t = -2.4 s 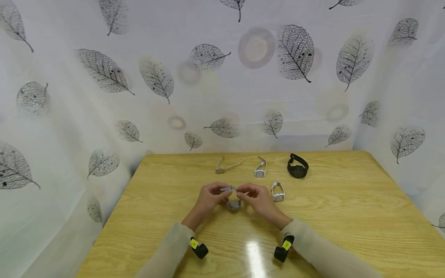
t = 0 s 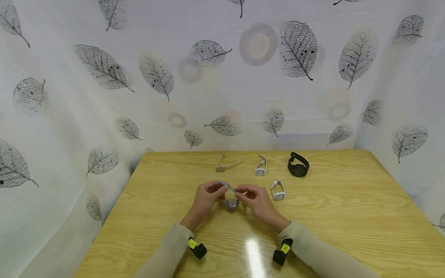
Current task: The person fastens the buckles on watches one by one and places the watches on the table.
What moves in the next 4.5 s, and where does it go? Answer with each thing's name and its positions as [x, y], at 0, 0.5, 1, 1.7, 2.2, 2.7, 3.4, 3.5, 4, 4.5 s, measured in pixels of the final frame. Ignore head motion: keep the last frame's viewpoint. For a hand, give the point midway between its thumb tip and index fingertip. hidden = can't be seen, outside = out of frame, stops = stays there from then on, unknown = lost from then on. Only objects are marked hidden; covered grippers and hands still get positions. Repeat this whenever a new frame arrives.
left hand: [227, 187] [227, 186] [230, 190] [232, 190] [236, 185] [241, 186] [241, 187] stops
right hand: [234, 193] [234, 193] [233, 194] [233, 193] [240, 182] [233, 182] [238, 180] [239, 179] [241, 180] [244, 175]

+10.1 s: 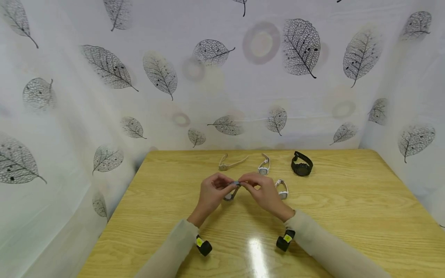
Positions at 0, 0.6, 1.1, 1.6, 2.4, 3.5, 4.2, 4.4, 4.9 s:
gray-blue watch: [230, 195] [230, 196] [230, 196] [230, 197] [231, 193] [232, 193] [232, 183] stops
left hand: [233, 184] [235, 186] [233, 185] [234, 187] [232, 181] [231, 182] [227, 171] [228, 171] [231, 177]

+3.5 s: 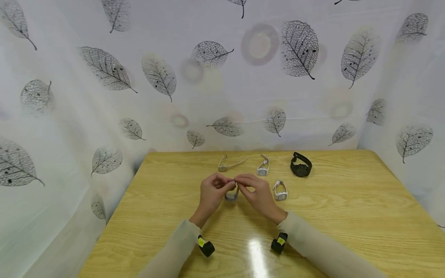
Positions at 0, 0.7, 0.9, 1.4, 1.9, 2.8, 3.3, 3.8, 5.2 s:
gray-blue watch: [232, 195] [231, 184] [232, 185] [234, 185] [234, 189] [230, 189] [231, 192] stops
left hand: [231, 183] [226, 172] [227, 172] [230, 178] [229, 186] [226, 187] [227, 189] stops

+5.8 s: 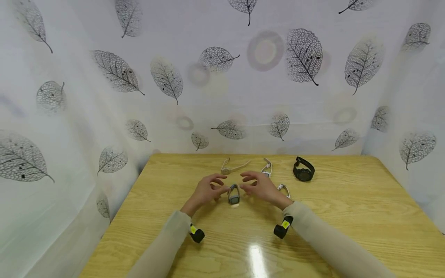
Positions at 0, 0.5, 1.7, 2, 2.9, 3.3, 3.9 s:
left hand: [227, 183] [224, 171] [222, 161] [222, 163] [224, 167] stops
right hand: [240, 180] [240, 170] [239, 165] stops

